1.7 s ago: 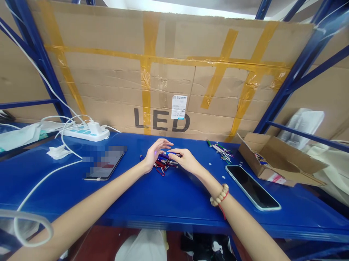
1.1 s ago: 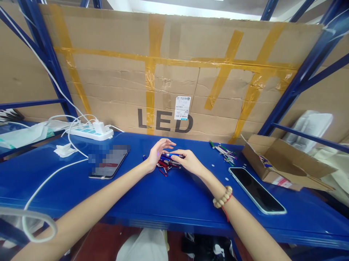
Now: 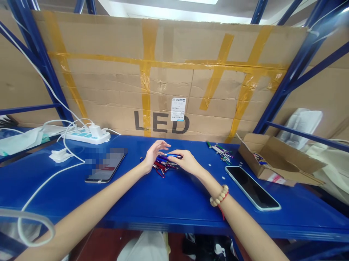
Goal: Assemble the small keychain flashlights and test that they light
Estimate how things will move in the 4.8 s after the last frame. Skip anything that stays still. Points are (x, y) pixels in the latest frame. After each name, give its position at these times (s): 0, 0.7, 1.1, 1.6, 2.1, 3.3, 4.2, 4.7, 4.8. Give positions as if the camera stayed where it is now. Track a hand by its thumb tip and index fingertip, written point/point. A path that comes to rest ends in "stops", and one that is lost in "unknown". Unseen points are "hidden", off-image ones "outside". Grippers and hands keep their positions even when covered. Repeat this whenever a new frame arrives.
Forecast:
blue keychain flashlight: (173, 155) (175, 156) (176, 156) (189, 152) (204, 153) stops
green flashlight body: (209, 144) (209, 144) (209, 144) (209, 144) (209, 144) (209, 144) (207, 143) (192, 137) (187, 140)
left hand: (162, 141)/(166, 144) (164, 143)/(169, 146) (163, 142)/(168, 147) (159, 140)/(163, 144) (161, 140)/(164, 144) (159, 139)/(163, 142) (160, 137)/(164, 141) (170, 145)/(171, 142) (174, 148)/(173, 140)
right hand: (168, 157)/(165, 155) (170, 156)/(167, 156) (169, 155)/(168, 159) (191, 154)/(189, 152) (221, 159)/(225, 156) (219, 151)/(220, 151) (207, 145)/(208, 146) (199, 142)/(196, 143) (194, 145)/(190, 146)

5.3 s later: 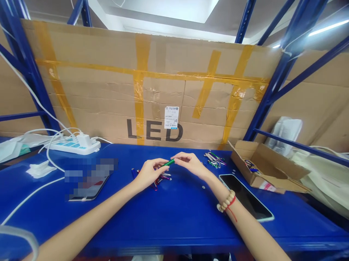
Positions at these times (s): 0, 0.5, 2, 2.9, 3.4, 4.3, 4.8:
green flashlight body: (168, 163) (163, 158) (160, 168) (161, 162) (163, 167) (161, 164) (158, 160)
silver button battery: hidden hidden hidden hidden (168, 164) (165, 197) (162, 192)
left hand: (171, 167)/(171, 163) (169, 161)/(166, 159) (163, 171)/(168, 169) (163, 165)/(164, 166) (165, 170)/(167, 173) (164, 165)/(166, 168) (161, 162)/(163, 164)
right hand: (175, 159)/(172, 159) (204, 156)/(201, 157) (167, 171)/(162, 164) (209, 161)/(208, 163) (171, 165)/(170, 165) (170, 168)/(170, 166) (162, 195)/(160, 194)

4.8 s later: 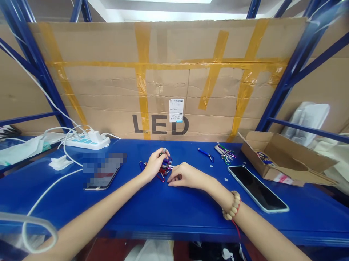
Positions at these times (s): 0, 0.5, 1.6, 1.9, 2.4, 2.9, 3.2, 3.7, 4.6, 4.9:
green flashlight body: (163, 152) (167, 159) (165, 155) (165, 155) (165, 155) (167, 159) (166, 157) (165, 154) stops
green end cap with carabiner: hidden hidden hidden hidden hidden hidden hidden hidden (217, 148) (184, 151)
silver button battery: (168, 183) (173, 156) hidden hidden hidden hidden hidden hidden hidden hidden
silver button battery: hidden hidden hidden hidden (213, 157) (172, 155) (169, 155) hidden hidden hidden
left hand: (166, 155)/(168, 156) (169, 160)/(171, 163) (168, 156)/(170, 159) (168, 156)/(170, 159) (169, 156)/(171, 160) (172, 162)/(173, 165) (171, 161)/(172, 163) (171, 157)/(171, 158) (170, 157)/(170, 158) (173, 152)/(169, 156)
right hand: (168, 186)/(166, 185) (176, 158)/(173, 157) (225, 154)/(220, 154) (224, 156)/(221, 154) (214, 157)/(212, 151) (173, 158)/(172, 148) (172, 159)/(166, 151) (219, 153)/(219, 151) (216, 151)/(216, 152) (184, 152)/(183, 153)

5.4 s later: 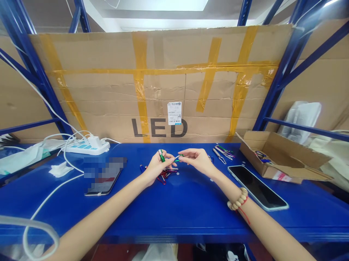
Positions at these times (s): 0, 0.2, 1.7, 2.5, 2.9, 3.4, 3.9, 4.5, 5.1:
green end cap with carabiner: (177, 157) (176, 157) (177, 160) (174, 162) (174, 165) (176, 160) stops
left hand: (177, 158)/(165, 157) (175, 157)/(163, 156) (178, 157)/(169, 159) (175, 158)/(168, 160) (175, 160)/(171, 162) (176, 162)/(167, 159) (178, 162)/(170, 163) (179, 165)/(169, 163) (174, 158)/(167, 160)
right hand: (179, 159)/(177, 154) (179, 157)/(178, 154) (180, 154)/(177, 154) (175, 165)/(173, 160) (172, 171)/(174, 168) (178, 161)/(177, 160) (178, 160)/(176, 160) (178, 163)/(177, 160) (175, 167)/(173, 160)

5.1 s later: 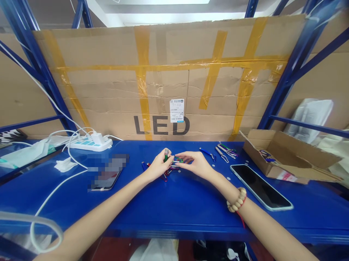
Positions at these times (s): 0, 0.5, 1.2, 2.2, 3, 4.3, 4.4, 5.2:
green flashlight body: (166, 156) (169, 157) (171, 156) (170, 156) (174, 163) stops
left hand: (176, 156)/(168, 157) (176, 158)/(172, 161) (177, 158)/(174, 160) (180, 155)/(173, 158) (178, 164)/(178, 168) (180, 162)/(182, 165) stops
right hand: (176, 164)/(174, 158) (177, 165)/(179, 168) (177, 156)/(175, 163) (176, 160)/(173, 159) (181, 160)/(181, 162) stops

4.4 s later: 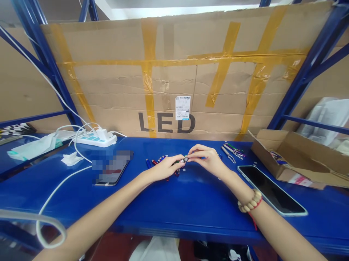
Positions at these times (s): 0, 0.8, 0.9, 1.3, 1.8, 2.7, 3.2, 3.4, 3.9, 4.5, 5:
left hand: (186, 162)/(188, 165) (183, 162)/(185, 165) (184, 164)/(185, 167) (181, 164)/(183, 165) (182, 157)/(186, 158) (180, 163)/(180, 165) (182, 161)/(184, 160) (182, 158)/(185, 157) (184, 165)/(184, 169) (182, 166)/(184, 170) (185, 161)/(187, 164)
right hand: (188, 160)/(185, 161) (187, 159)/(187, 161) (186, 161)/(187, 163) (180, 161)/(187, 166) (184, 155)/(185, 157) (181, 161)/(184, 164) (182, 157)/(184, 162) (182, 155)/(184, 155) (186, 160)/(187, 164) (186, 162)/(191, 173) (184, 159)/(190, 170)

